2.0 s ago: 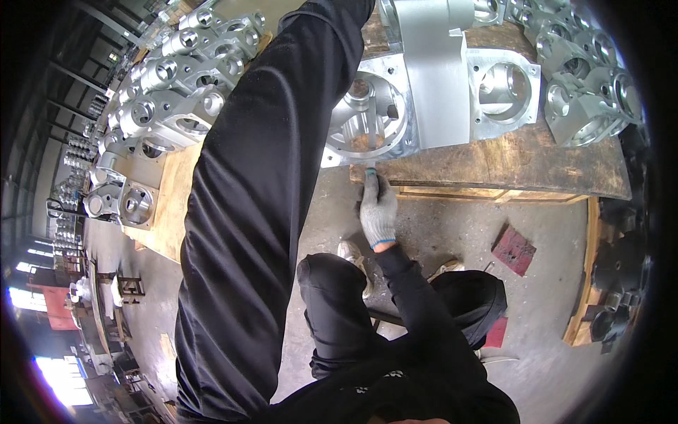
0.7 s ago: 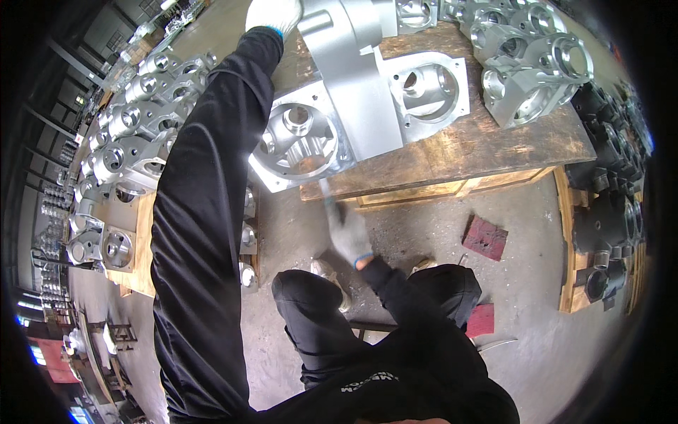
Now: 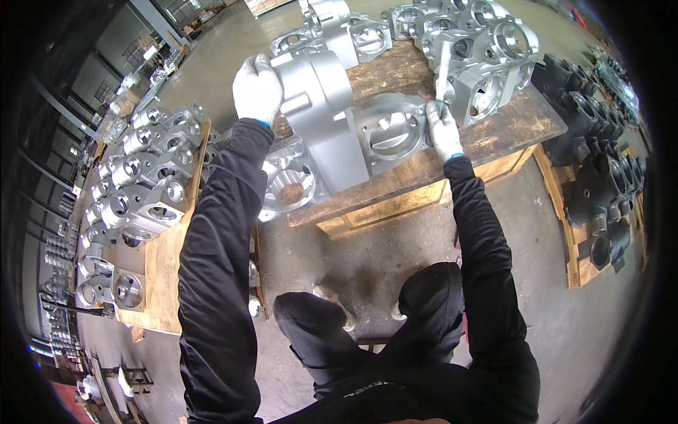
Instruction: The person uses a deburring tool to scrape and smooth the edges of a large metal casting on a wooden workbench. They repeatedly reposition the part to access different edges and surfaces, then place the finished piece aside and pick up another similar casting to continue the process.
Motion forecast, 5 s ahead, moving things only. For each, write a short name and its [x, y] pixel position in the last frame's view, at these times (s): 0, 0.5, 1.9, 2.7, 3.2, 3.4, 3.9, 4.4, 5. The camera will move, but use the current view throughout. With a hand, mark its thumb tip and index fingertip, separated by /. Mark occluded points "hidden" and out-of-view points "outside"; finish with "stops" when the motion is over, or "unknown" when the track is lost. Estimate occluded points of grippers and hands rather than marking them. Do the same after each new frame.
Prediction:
large silver metal casting: [331, 138] [311, 152] [341, 142] [335, 146] [341, 147] [333, 155] stops
flat metal file with dark green handle: [441, 87] [440, 147] [463, 126] [284, 100] [267, 107] [263, 126] [253, 157] [262, 90] [242, 129]
left hand: [260, 58]/[260, 61] [241, 90]/[244, 84] [266, 87]/[277, 89] [273, 138]/[278, 125] [272, 158]/[273, 147] [246, 180]/[245, 169] [210, 203]/[208, 190] [219, 141]/[222, 130] [253, 137]/[277, 141]
right hand: [428, 103]/[428, 106] [403, 173]/[413, 167] [434, 144]/[436, 142] [322, 103]/[304, 95] [280, 104]/[287, 95] [276, 121]/[280, 115] [269, 150]/[271, 146] [312, 93]/[303, 83] [277, 118]/[290, 108]

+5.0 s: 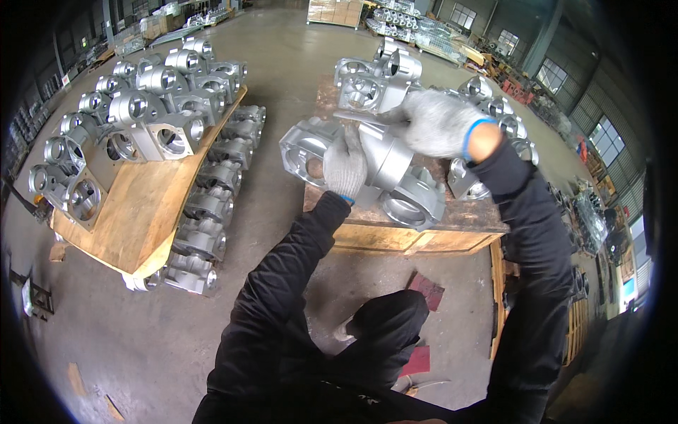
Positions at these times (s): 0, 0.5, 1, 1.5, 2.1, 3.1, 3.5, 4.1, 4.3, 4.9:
large silver metal casting: [371, 172] [360, 186] [342, 199] [338, 192] [364, 172] [351, 159] [355, 162] [357, 164] [356, 162] [351, 159]
flat metal file with dark green handle: [371, 119] [374, 171] [331, 214] [361, 210] [443, 222] [413, 208] [412, 214] [425, 213] [425, 196] [430, 198]
left hand: [351, 127]/[352, 141] [320, 195]/[331, 204] [291, 230]/[315, 224] [300, 212]/[316, 221] [351, 99]/[339, 123] [338, 74]/[333, 81] [345, 75]/[334, 81] [348, 76]/[333, 81] [349, 75]/[334, 83] [337, 72]/[331, 83]
right hand: [410, 131]/[409, 129] [419, 181]/[405, 176] [364, 218]/[356, 215] [372, 222]/[362, 212] [440, 250]/[442, 235] [413, 252]/[419, 230] [411, 252]/[419, 226] [426, 232]/[429, 217] [422, 231]/[421, 219] [422, 225]/[429, 211]

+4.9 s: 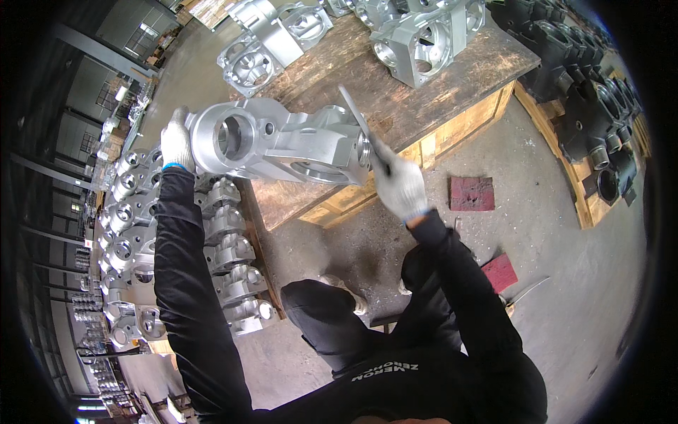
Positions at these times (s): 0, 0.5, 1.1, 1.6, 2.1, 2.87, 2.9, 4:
large silver metal casting: [278, 143] [275, 144] [265, 186] [263, 208] [268, 214] [264, 217] [265, 216] [278, 204]
flat metal file with dark green handle: [362, 125] [367, 130] [353, 142] [364, 197] [373, 209] [371, 195] [375, 198] [385, 132]
left hand: [179, 110]/[192, 115] [176, 119]/[191, 124] [173, 234]/[185, 220] [220, 281]/[229, 264] [230, 284]/[236, 269] [231, 285]/[235, 273] [230, 285]/[235, 273] [245, 276]/[252, 265]
right hand: [377, 163]/[375, 139] [379, 153]/[371, 139] [374, 184]/[368, 165] [376, 221]/[373, 206] [388, 243]/[380, 215] [414, 221]/[399, 206] [413, 221]/[397, 206] [369, 201]/[392, 142]

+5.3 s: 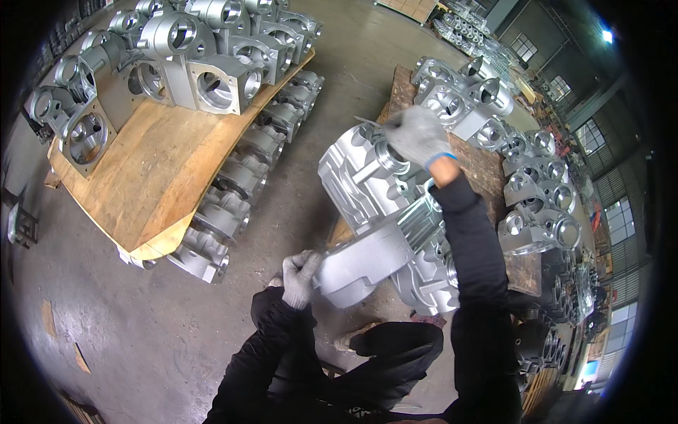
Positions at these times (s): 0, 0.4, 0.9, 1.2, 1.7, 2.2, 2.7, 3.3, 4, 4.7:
flat metal file with dark green handle: [375, 125] [371, 126] [362, 126] [359, 125] [341, 128] [340, 139] [342, 116] [370, 129] [438, 136] [395, 122]
left hand: [319, 256]/[322, 271] [327, 259]/[326, 274] [332, 257]/[329, 276] [333, 259]/[332, 278] [340, 262]/[336, 282] [342, 263]/[344, 272] [335, 260]/[334, 281] [322, 262]/[323, 283] [316, 261]/[313, 282] [310, 258]/[313, 282]
right hand: [392, 126]/[393, 124] [386, 139]/[387, 140] [393, 140]/[389, 133] [383, 136]/[382, 131] [354, 147]/[358, 147] [361, 168]/[363, 167] [379, 135]/[375, 110] [412, 137]/[401, 123] [448, 144]/[447, 134] [404, 101]/[411, 103]

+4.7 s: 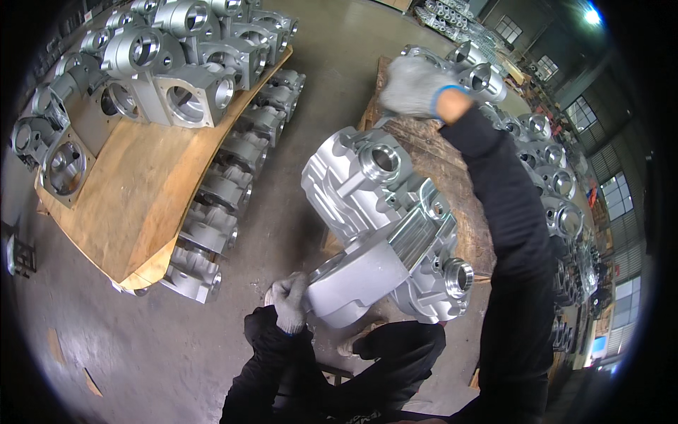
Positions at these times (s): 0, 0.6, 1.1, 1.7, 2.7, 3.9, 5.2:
flat metal file with dark green handle: [381, 122] [385, 131] [410, 147] [418, 166] [428, 178] [452, 194] [475, 243]
left hand: [301, 274]/[307, 298] [301, 272]/[308, 289] [296, 270]/[305, 284] [299, 267]/[306, 289] [301, 265]/[310, 288] [299, 268]/[297, 289] [289, 260]/[299, 266]
right hand: [390, 98]/[397, 99] [396, 117]/[406, 116] [409, 136]/[421, 142] [430, 155]/[435, 167] [437, 175]/[443, 175] [458, 199]/[462, 200] [481, 257]/[478, 255]

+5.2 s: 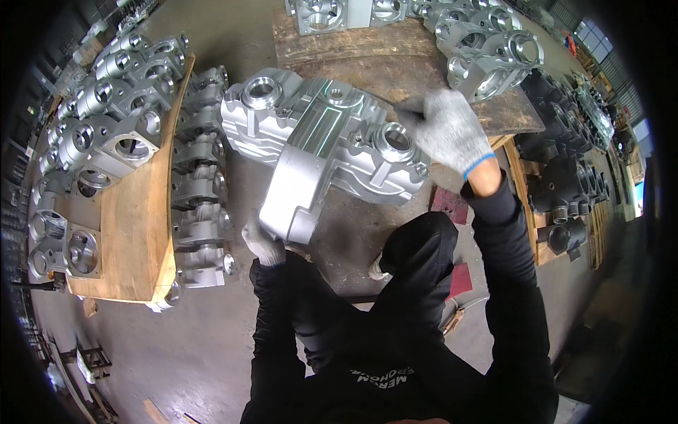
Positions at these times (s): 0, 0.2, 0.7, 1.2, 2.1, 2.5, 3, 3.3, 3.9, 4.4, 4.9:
large silver metal casting: [316, 143] [315, 142] [308, 143] [301, 145] [283, 146] [280, 147] [292, 149] [296, 148] [291, 150] [288, 147] [282, 149]
flat metal file with dark green handle: [387, 103] [387, 105] [391, 107] [397, 121] [419, 134] [414, 134] [423, 139] [413, 125] [409, 131] [412, 127] [429, 141]
left hand: [251, 209]/[265, 210] [251, 210]/[262, 208] [250, 212]/[257, 207] [249, 213]/[249, 209] [229, 218]/[237, 202] [228, 217]/[236, 202] [231, 215]/[241, 202] [234, 215]/[246, 206] [234, 218]/[241, 208] [230, 217]/[236, 202] [227, 219]/[237, 203]
right hand: [398, 112]/[402, 113] [397, 108]/[401, 108] [404, 114]/[412, 119] [409, 126]/[411, 129] [421, 133]/[421, 144] [426, 150]/[420, 145] [431, 140]/[424, 153] [411, 129]/[410, 138] [418, 144]/[418, 142] [419, 138]/[416, 141] [442, 158]/[430, 157]

